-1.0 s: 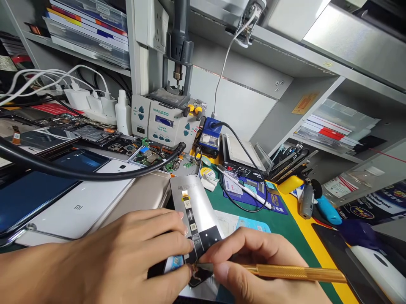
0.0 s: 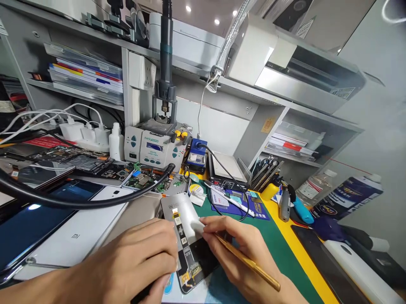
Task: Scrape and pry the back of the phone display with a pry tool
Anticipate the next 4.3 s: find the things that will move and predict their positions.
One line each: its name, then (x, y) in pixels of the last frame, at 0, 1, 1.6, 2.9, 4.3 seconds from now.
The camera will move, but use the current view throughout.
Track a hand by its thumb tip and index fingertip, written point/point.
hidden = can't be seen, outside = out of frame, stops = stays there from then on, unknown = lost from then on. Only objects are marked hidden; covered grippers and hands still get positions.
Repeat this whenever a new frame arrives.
gold-handled pry knife: (238, 255) (210, 258) (198, 267) (231, 198) (195, 199)
left hand: (166, 263)/(177, 285) (169, 208)/(173, 216) (175, 213)/(172, 225) (163, 223)/(164, 225) (163, 218)/(168, 217)
right hand: (205, 236)/(203, 242) (186, 233)/(181, 237) (183, 234)/(186, 262) (204, 195)/(203, 211) (187, 218)/(183, 221)

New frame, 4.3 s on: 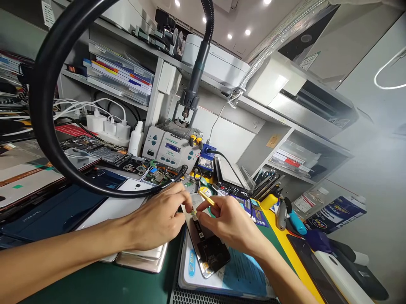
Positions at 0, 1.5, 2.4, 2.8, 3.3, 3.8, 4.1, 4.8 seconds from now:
gold-handled pry knife: (209, 200) (211, 205) (203, 203) (202, 203) (201, 205) stops
left hand: (178, 214)/(183, 214) (177, 212)/(192, 217) (181, 221)/(188, 224) (180, 224)/(185, 228) (180, 225)/(184, 228) stops
right hand: (201, 216)/(197, 219) (199, 223)/(207, 232) (201, 223)/(209, 224) (200, 223)/(207, 224) stops

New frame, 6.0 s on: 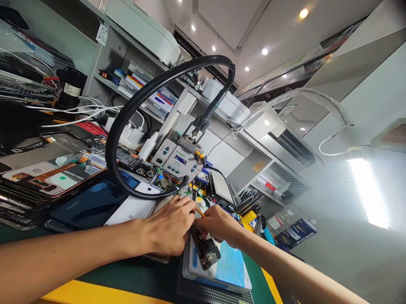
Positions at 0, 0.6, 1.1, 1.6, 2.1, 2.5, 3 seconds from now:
gold-handled pry knife: (200, 212) (202, 213) (218, 207) (226, 228) (226, 227) (227, 225) (224, 215)
phone display panel: (204, 241) (202, 241) (199, 238) (199, 238) (195, 242) stops
left hand: (186, 237)/(185, 232) (181, 231)/(186, 232) (180, 228)/(190, 231) (183, 222)/(192, 235) (187, 223)/(195, 234) (181, 216)/(175, 223) (191, 222)/(168, 229)
right hand: (199, 228)/(204, 232) (193, 230)/(205, 230) (206, 210)/(218, 219) (214, 207)/(222, 225) (216, 206)/(218, 231) (223, 207)/(217, 232) (214, 205)/(217, 220)

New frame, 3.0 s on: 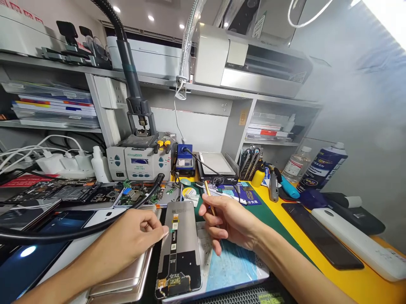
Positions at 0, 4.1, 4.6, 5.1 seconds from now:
gold-handled pry knife: (210, 199) (209, 193) (222, 180) (222, 198)
right hand: (194, 193)/(198, 211) (190, 206)/(207, 208) (216, 183)/(215, 191) (213, 181)/(213, 197)

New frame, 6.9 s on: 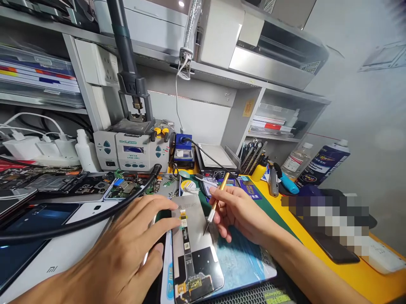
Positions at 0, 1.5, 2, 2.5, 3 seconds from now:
gold-handled pry knife: (217, 201) (205, 226) (204, 230) stops
left hand: (155, 237)/(181, 230) (156, 253)/(183, 245) (166, 254)/(185, 245) (166, 253)/(187, 243) (164, 251)/(184, 248)
right hand: (199, 186)/(210, 205) (189, 225)/(203, 246) (173, 250)/(196, 249) (173, 253)/(196, 254) (172, 254)/(196, 254)

